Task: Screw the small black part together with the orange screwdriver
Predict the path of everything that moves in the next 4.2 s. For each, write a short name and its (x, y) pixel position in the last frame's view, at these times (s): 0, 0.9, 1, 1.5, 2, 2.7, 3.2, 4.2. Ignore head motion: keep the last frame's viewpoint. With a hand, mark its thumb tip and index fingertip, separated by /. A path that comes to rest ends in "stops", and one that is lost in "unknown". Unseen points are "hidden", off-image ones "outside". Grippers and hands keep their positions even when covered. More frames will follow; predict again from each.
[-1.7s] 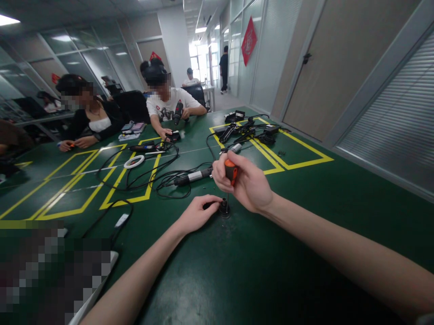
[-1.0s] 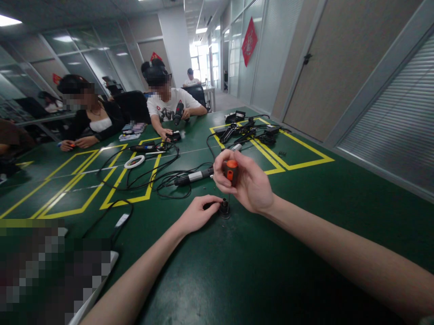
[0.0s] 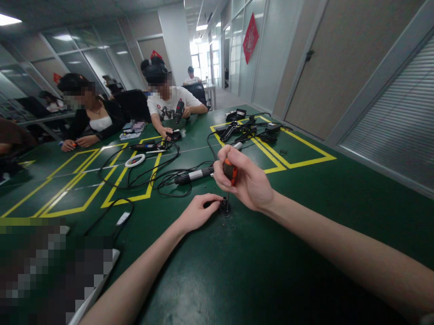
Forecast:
right hand: (225, 151)/(227, 164) (227, 152)/(226, 165) (223, 155)/(227, 166) (224, 151)/(228, 164) (224, 148)/(224, 165) (223, 148)/(226, 176) (222, 148)/(226, 178) (226, 145)/(220, 171)

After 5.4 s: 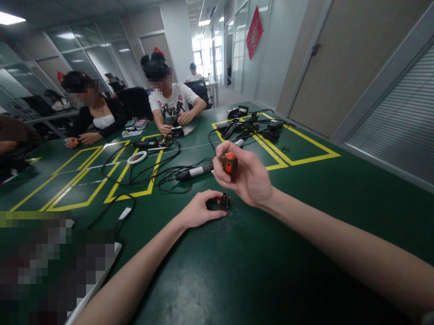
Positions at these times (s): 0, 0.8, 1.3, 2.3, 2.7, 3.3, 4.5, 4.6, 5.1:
right hand: (229, 145)/(221, 160) (226, 138)/(220, 170) (227, 138)/(220, 166) (226, 145)/(222, 160) (229, 143)/(222, 163) (226, 143)/(225, 165) stops

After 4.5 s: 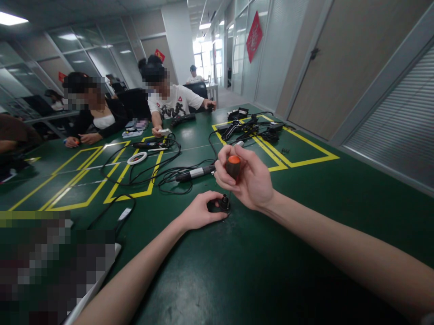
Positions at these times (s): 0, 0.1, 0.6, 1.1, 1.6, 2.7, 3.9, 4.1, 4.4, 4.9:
right hand: (231, 143)/(226, 165) (230, 147)/(228, 163) (230, 143)/(227, 163) (228, 142)/(227, 165) (230, 144)/(227, 165) (229, 134)/(235, 170) (235, 136)/(234, 164) (231, 145)/(233, 165) (230, 139)/(231, 170) (226, 144)/(227, 170)

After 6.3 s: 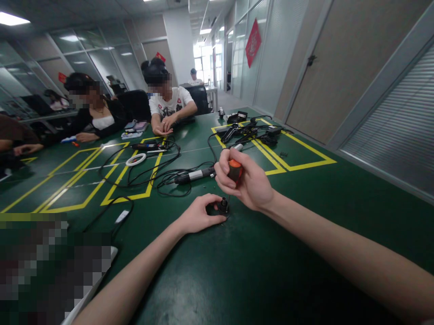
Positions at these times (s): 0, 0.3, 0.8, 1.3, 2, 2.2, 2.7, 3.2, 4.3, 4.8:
right hand: (228, 145)/(229, 171) (232, 140)/(227, 169) (229, 143)/(226, 171) (228, 142)/(227, 173) (228, 144)/(226, 170) (228, 142)/(226, 167) (234, 137)/(231, 177) (231, 140)/(229, 177) (235, 144)/(228, 174) (234, 145)/(225, 172)

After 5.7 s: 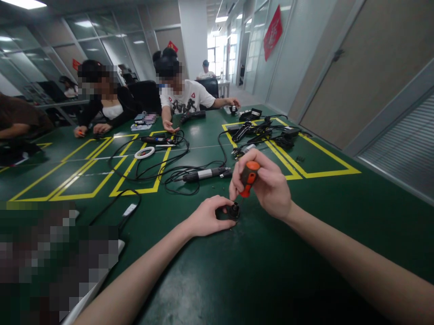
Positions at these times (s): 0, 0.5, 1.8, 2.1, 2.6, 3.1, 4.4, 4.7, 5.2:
right hand: (249, 168)/(242, 174) (258, 171)/(246, 181) (245, 174)/(255, 170) (239, 155)/(249, 169) (249, 154)/(248, 171) (247, 155)/(244, 171) (252, 146)/(244, 175) (248, 150)/(251, 186) (252, 147)/(244, 183)

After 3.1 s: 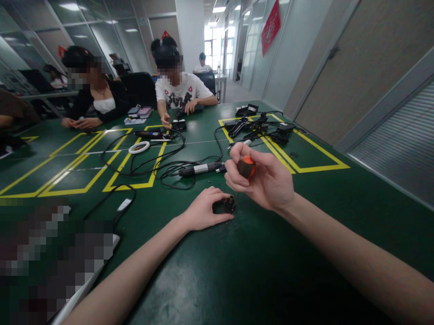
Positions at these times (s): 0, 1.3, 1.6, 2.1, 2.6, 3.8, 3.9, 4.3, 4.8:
right hand: (245, 147)/(241, 164) (250, 139)/(242, 168) (246, 142)/(247, 179) (250, 139)/(241, 176) (253, 139)/(238, 168) (249, 138)/(243, 174) (251, 138)/(241, 173) (251, 136)/(245, 177) (247, 139)/(240, 177)

